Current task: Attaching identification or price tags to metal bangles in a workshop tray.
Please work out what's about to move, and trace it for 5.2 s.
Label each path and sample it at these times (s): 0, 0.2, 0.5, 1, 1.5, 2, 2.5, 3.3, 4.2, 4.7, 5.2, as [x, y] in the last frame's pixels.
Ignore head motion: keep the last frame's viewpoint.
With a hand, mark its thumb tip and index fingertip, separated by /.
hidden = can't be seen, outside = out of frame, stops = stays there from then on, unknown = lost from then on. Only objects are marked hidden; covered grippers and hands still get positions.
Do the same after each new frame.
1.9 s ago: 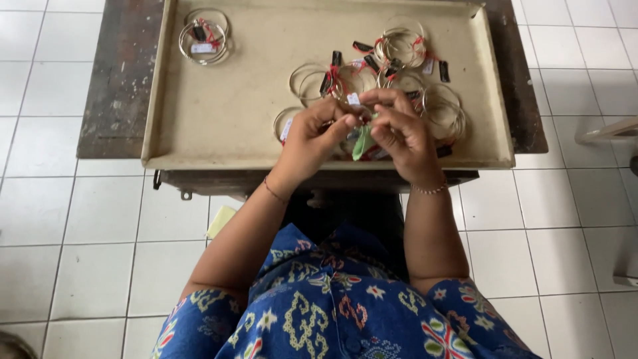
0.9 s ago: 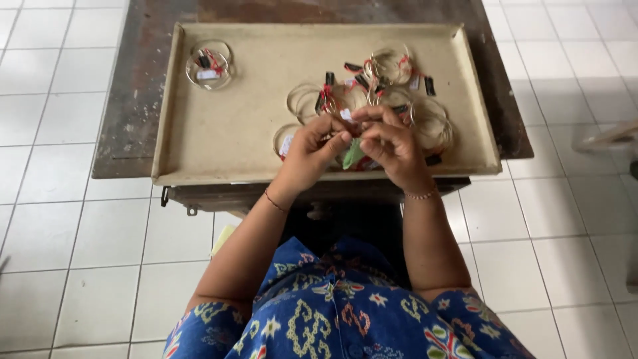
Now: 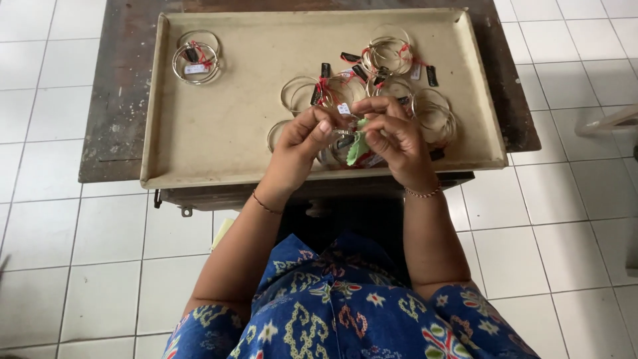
small green cloth: [357, 146] [349, 154] [357, 151] [350, 159] [353, 152] [358, 149] [354, 149] [351, 155] [360, 150] [363, 152] [351, 156]
left hand: [329, 119]/[336, 130] [351, 133]/[349, 139] [339, 128]/[341, 137] [355, 139]/[351, 143] [341, 129]/[343, 139] [337, 125]/[340, 135] [346, 132]/[345, 139] [353, 137]/[350, 138] [342, 132]/[344, 141] [343, 128]/[349, 135] [352, 138]/[353, 141]
right hand: [365, 134]/[364, 141] [355, 143]/[358, 148] [363, 141]/[365, 147] [354, 145]/[359, 150] [360, 141]/[364, 148] [364, 137]/[366, 145] [359, 139]/[365, 146] [354, 144]/[360, 148] [368, 138]/[369, 146] [372, 140]/[370, 146] [356, 145]/[362, 151]

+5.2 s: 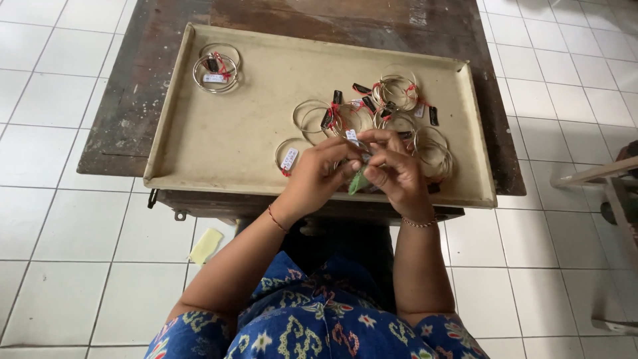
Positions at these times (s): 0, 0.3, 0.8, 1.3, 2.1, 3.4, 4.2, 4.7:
small green cloth: [358, 181] [369, 175] [362, 183] [366, 180] [369, 181] [363, 183] [366, 178] [372, 178]
right hand: [365, 171]/[368, 177] [379, 167]/[378, 172] [372, 173]/[372, 176] [377, 169]/[375, 171] [379, 171]/[378, 173] [372, 170]/[374, 178] [378, 167]/[377, 171] [383, 165]/[379, 171]

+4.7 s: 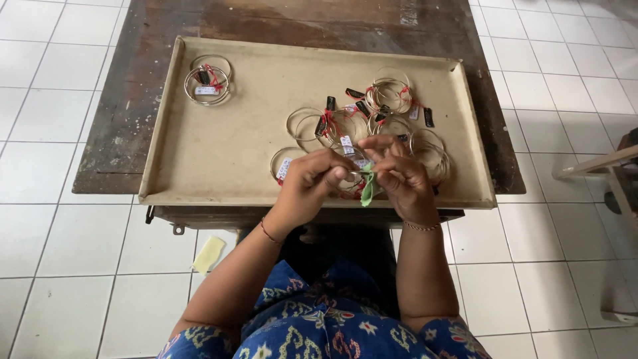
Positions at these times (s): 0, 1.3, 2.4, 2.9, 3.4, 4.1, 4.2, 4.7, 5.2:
small green cloth: [367, 186] [355, 193] [355, 194] [360, 193] [374, 184] [364, 185] [359, 188] [358, 189] [365, 187]
left hand: [345, 166]/[351, 177] [357, 178]/[357, 185] [354, 175]/[353, 184] [355, 173]/[356, 184] [344, 160]/[359, 169] [345, 161]/[354, 169] [353, 171]/[358, 175] [354, 172]/[358, 177] [345, 164]/[352, 176]
right hand: [377, 173]/[373, 179] [366, 180]/[370, 189] [363, 180]/[367, 187] [369, 180]/[369, 185] [386, 168]/[379, 173] [375, 174]/[372, 179] [367, 177]/[368, 182] [366, 179]/[368, 185] [373, 175]/[374, 183]

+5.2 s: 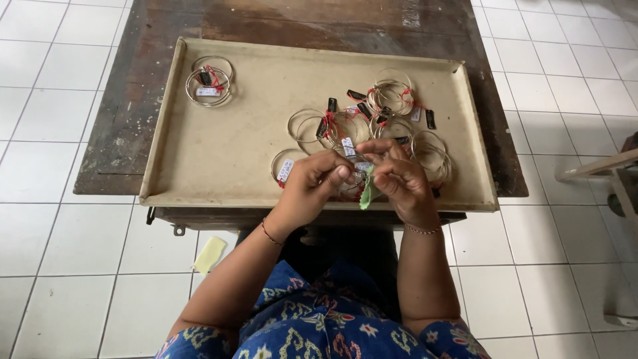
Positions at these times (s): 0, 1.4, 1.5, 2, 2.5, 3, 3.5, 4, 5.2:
left hand: [347, 167]/[354, 178] [356, 171]/[359, 175] [363, 176]/[365, 177] [359, 171]/[367, 163] [360, 178]/[366, 175] [358, 177]/[362, 184] [356, 172]/[359, 182] [365, 183]/[361, 188] [360, 180]/[357, 186]

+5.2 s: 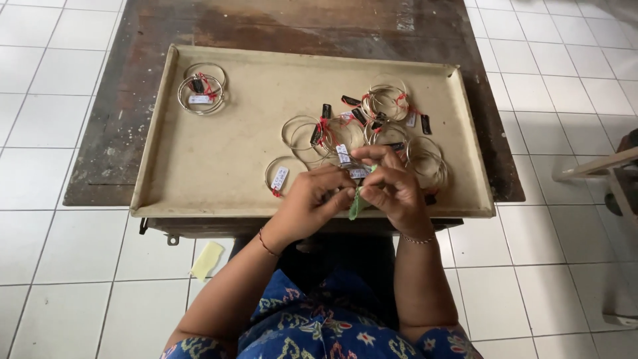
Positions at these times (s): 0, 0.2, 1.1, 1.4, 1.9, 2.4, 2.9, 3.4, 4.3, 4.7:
left hand: [355, 191]/[353, 197] [350, 186]/[349, 194] [353, 189]/[353, 199] [346, 188]/[347, 199] [355, 193]/[352, 196] [355, 193]/[354, 196] [351, 189]/[350, 197] [347, 186]/[347, 197] [345, 184]/[347, 195] [343, 182]/[345, 193]
right hand: [361, 192]/[366, 195] [369, 186]/[370, 190] [370, 194]/[371, 198] [377, 190]/[375, 199] [364, 193]/[370, 199] [363, 195]/[367, 199] [372, 191]/[372, 197] stops

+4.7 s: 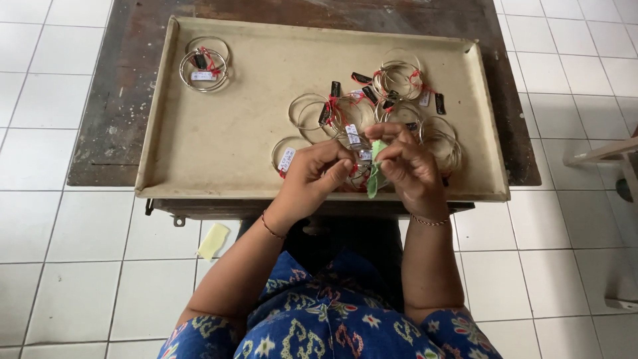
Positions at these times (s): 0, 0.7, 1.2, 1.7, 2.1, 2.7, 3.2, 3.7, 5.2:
left hand: [352, 161]/[354, 173] [356, 167]/[356, 175] [356, 167]/[355, 179] [357, 165]/[357, 176] [356, 166]/[356, 173] [361, 169]/[358, 178] [360, 172]/[359, 180] [354, 168]/[353, 180] [362, 169]/[362, 176]
right hand: [383, 165]/[378, 167] [383, 168]/[379, 172] [385, 168]/[382, 174] [380, 168]/[380, 171] [380, 168]/[381, 173] [369, 174]/[373, 175] [373, 175]/[373, 174] [383, 168]/[382, 174] [380, 170]/[381, 172]

